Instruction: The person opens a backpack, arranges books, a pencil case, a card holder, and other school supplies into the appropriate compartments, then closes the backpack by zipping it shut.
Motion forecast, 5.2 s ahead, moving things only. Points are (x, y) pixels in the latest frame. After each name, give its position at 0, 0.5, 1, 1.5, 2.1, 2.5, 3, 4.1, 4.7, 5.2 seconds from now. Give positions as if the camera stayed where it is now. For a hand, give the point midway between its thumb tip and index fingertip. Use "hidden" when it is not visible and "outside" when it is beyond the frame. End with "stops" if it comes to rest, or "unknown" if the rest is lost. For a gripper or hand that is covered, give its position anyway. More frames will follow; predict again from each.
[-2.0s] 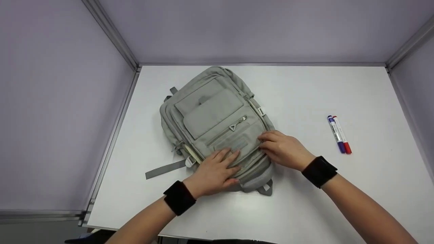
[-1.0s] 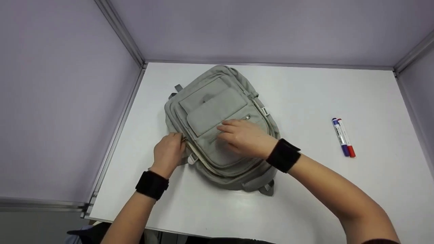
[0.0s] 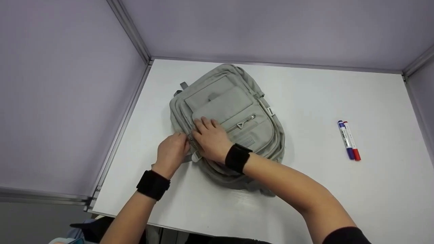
left hand: (188, 141) (193, 149) (197, 153) (195, 152) (199, 157) (205, 164) (211, 165) (208, 159) stops
right hand: (197, 136) (196, 136) (198, 137) (207, 147) (209, 145) (208, 147) (210, 160) (209, 164) (214, 167) (224, 170)

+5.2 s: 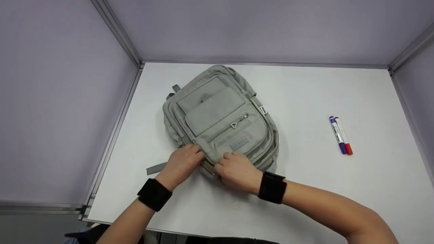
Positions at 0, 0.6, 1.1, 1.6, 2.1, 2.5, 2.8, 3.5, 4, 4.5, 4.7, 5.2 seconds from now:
left hand: (202, 157) (202, 158) (210, 160) (229, 167) (231, 167) (230, 166) (229, 166) (228, 166) (230, 166) (236, 167) stops
right hand: (219, 170) (241, 167) (241, 170) (238, 176) (236, 172) (240, 170) (243, 169) (249, 167) (246, 170) (249, 170) (250, 169) (276, 149)

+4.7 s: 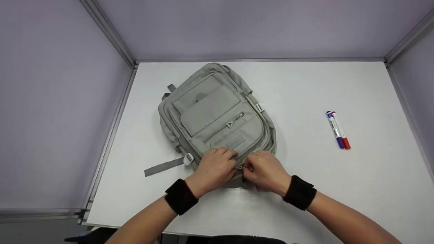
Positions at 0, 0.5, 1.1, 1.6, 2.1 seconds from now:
left hand: (234, 166) (234, 166) (234, 164) (243, 159) (265, 140)
right hand: (247, 167) (273, 146) (275, 138) stops

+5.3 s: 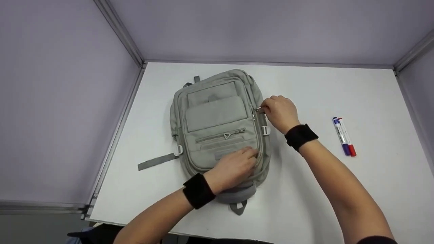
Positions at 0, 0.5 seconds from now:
left hand: (253, 163) (193, 126)

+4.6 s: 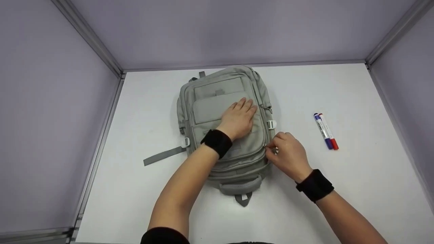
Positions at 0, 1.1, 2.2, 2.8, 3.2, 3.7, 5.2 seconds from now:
right hand: (268, 148) (262, 158) (256, 147) (256, 148) (255, 147) (252, 149) (244, 151)

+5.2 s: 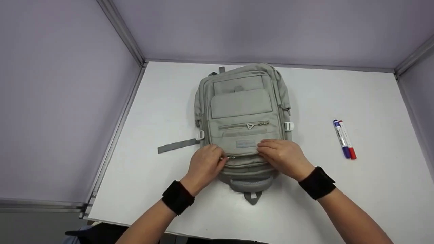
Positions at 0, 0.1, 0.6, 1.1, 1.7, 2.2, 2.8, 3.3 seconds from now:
left hand: (226, 156) (225, 157) (225, 157) (223, 156) (209, 152) (202, 140) (200, 128) (201, 121)
right hand: (259, 150) (259, 150) (239, 155) (238, 153) stops

